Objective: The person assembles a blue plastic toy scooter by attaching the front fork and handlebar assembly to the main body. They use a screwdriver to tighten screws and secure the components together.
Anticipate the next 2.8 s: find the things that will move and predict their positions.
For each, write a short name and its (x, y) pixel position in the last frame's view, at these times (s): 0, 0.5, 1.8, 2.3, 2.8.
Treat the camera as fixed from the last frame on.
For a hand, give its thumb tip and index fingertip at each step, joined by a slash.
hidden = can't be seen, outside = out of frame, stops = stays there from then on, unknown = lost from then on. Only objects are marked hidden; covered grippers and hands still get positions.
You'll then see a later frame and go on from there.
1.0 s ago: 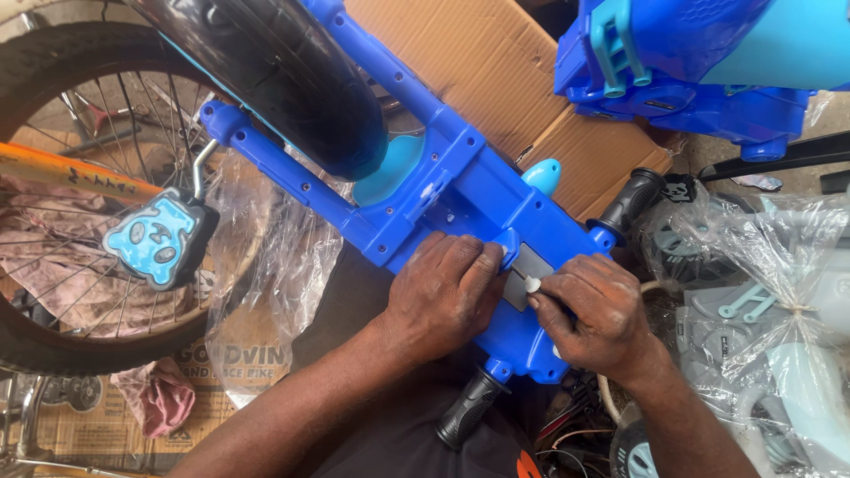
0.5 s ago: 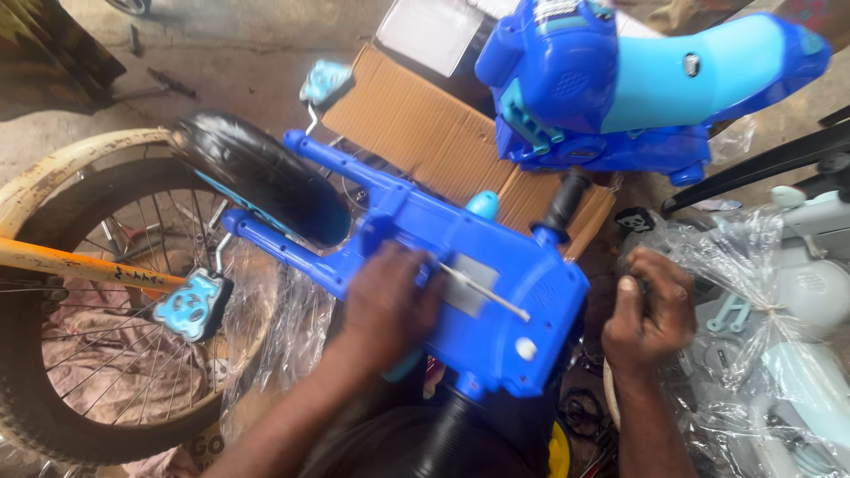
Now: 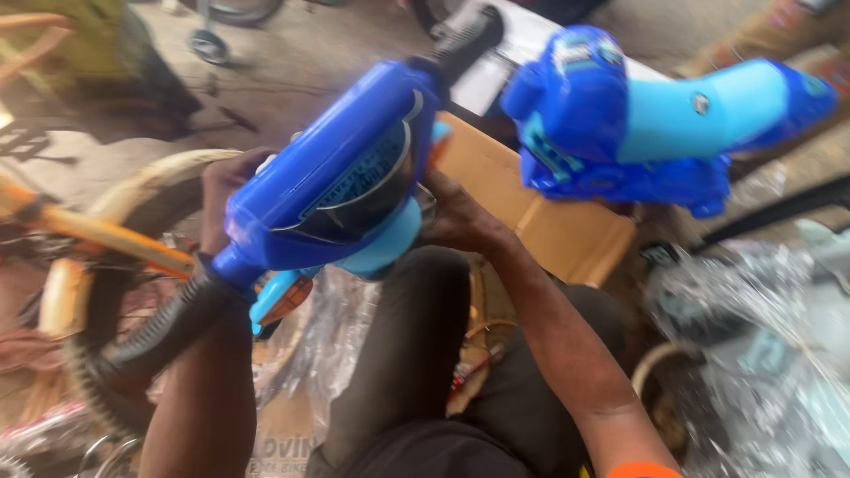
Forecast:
blue scooter front fork and handlebar assembly: (339, 206) (343, 135) (441, 112) (418, 113) (432, 116)
left hand: (305, 179)/(305, 166) (284, 23)/(290, 28) (445, 93)/(446, 94) (444, 75)/(446, 74) (448, 70)/(450, 70)
right hand: (404, 234)/(400, 176) (378, 179)/(377, 168) (447, 121)/(469, 115) (488, 147)/(488, 131) (490, 132)/(487, 116)

